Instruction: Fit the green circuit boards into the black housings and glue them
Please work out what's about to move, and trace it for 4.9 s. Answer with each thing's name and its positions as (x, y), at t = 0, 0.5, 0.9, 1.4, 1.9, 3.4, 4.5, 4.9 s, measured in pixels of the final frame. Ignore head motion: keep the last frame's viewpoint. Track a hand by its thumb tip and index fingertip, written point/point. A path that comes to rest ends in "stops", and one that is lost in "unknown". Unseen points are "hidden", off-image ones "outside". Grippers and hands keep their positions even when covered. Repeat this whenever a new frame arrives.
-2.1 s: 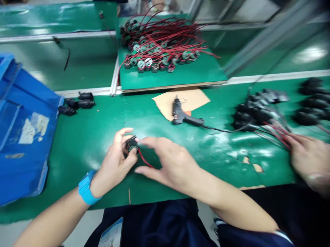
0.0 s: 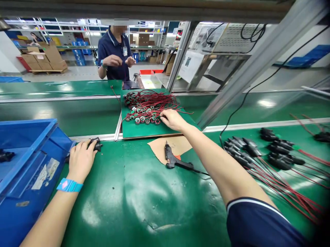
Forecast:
black hot glue gun: (173, 159) (173, 159) (173, 159) (173, 159) (173, 159) (173, 159) (172, 179) (165, 183)
black housing: (96, 145) (107, 159) (129, 184) (136, 200) (141, 199) (147, 200) (121, 191) (120, 192)
green circuit board with coil and wires: hidden (156, 117) (185, 187) (154, 192) (149, 190) (154, 193) (132, 182) (131, 182)
left hand: (97, 148)/(96, 141) (111, 161)/(109, 154) (138, 187)/(129, 179) (147, 204)/(140, 192) (150, 210)/(147, 194) (145, 205)/(151, 194) (133, 188)/(130, 178) (132, 189)/(129, 179)
right hand: (159, 119)/(160, 115) (154, 120)/(156, 120) (183, 192)/(180, 187) (148, 194)/(155, 202) (150, 194)/(147, 192) (145, 203)/(141, 187) (172, 190)/(176, 192) (163, 192)/(171, 196)

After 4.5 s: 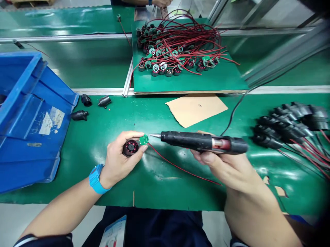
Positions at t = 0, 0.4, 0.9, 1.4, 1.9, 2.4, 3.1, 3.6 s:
black hot glue gun: (199, 141) (188, 145) (169, 150) (190, 123) (192, 124) stops
black housing: (130, 148) (130, 148) (131, 149) (130, 151) (145, 150) (148, 149) (146, 149) (145, 148)
green circuit board with coil and wires: (144, 140) (143, 140) (144, 142) (144, 144) (155, 144) (150, 149) (147, 150) (148, 152)
left hand: (144, 146)/(141, 136) (144, 147)/(140, 137) (144, 146)/(140, 137) (144, 150)/(140, 141) (154, 157)/(153, 144) (153, 156)/(156, 143) (148, 151)/(153, 144) (148, 153)/(148, 134)
right hand: (198, 153)/(199, 156) (183, 154)/(192, 158) (178, 149)/(183, 149) (188, 131)/(185, 121) (162, 146)/(162, 145) (167, 154)/(158, 150) (161, 155)/(158, 152) (154, 161)/(158, 157)

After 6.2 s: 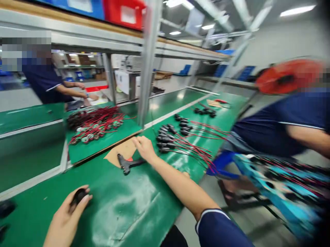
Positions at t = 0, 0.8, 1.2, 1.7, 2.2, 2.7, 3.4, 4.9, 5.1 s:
black housing: (79, 197) (83, 197) (82, 197) (75, 197) (78, 207) (95, 217) (95, 218) (106, 212) (109, 209)
green circuit board with coil and wires: hidden hidden (112, 129) (110, 125) (121, 143) (112, 208) (108, 209) (111, 200) (111, 201)
left hand: (88, 196)/(86, 188) (88, 196)/(91, 191) (88, 196)/(90, 190) (82, 195)/(84, 188) (87, 208)/(89, 195) (101, 222)/(100, 207) (102, 222)/(101, 207) (106, 220)/(110, 203) (105, 219)/(110, 204)
right hand: (130, 142)/(131, 137) (118, 124)/(118, 119) (113, 131)/(111, 126) (106, 128)/(106, 125) (112, 151)/(114, 142) (104, 218)/(105, 206) (100, 223)/(100, 201) (106, 215)/(100, 202) (107, 217)/(101, 203)

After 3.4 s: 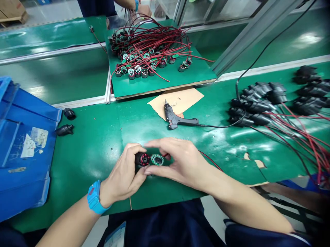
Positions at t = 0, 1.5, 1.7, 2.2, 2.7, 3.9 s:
black hot glue gun: (174, 118) (174, 118) (174, 118) (173, 118) (181, 130) (170, 125)
black housing: (141, 160) (149, 157) (153, 156) (127, 157) (115, 149) (112, 149)
green circuit board with coil and wires: (157, 160) (157, 149) (156, 150) (137, 146) (127, 140) (124, 141)
left hand: (146, 164)/(147, 152) (147, 162)/(153, 151) (147, 161)/(154, 152) (138, 153)/(132, 142) (129, 145)/(123, 138) (125, 145)/(119, 140)
right hand: (148, 168)/(148, 148) (150, 160)/(144, 146) (150, 161)/(146, 147) (184, 125)/(177, 111) (177, 139)/(180, 139) (176, 126)/(175, 121)

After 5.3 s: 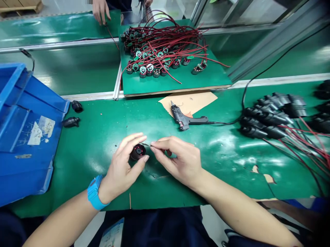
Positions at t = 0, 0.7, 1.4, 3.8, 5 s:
black housing: (138, 152) (142, 149) (140, 149) (248, 135) hidden
green circuit board with coil and wires: (146, 144) (141, 148) (139, 150) hidden hidden
black housing: (77, 106) (77, 106) (77, 106) (77, 106) (90, 111)
left hand: (146, 156)/(146, 138) (146, 154)/(149, 141) (141, 149)/(145, 144) (96, 123)/(92, 109) (94, 116)/(96, 111)
right hand: (156, 148)/(152, 148) (159, 157)/(145, 152) (153, 159)/(145, 150) (251, 141)/(265, 131) (203, 71)/(195, 65)

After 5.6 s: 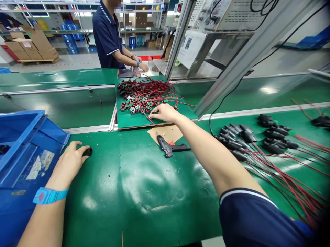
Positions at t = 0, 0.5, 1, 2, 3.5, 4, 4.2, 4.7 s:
black hot glue gun: (168, 148) (168, 148) (168, 148) (168, 148) (167, 147) (173, 154) (174, 164) (163, 171)
black housing: (87, 152) (127, 170) (139, 185) (139, 182) (130, 178) (114, 176) stops
green circuit board with coil and wires: (153, 114) (186, 160) (153, 182) (146, 178) (136, 169) (124, 167) (125, 167) (126, 169)
left hand: (86, 153)/(87, 147) (132, 176)/(129, 164) (148, 193)/(144, 178) (142, 186)/(145, 175) (136, 182)/(133, 174) (127, 173)/(121, 164) (126, 173)/(122, 165) (126, 175)/(124, 167)
right hand: (149, 115)/(151, 116) (181, 159)/(178, 158) (147, 183)/(146, 182) (148, 182)/(141, 170) (174, 155)/(168, 141) (167, 162)/(168, 160) (164, 175)/(167, 174) (154, 181)/(161, 179)

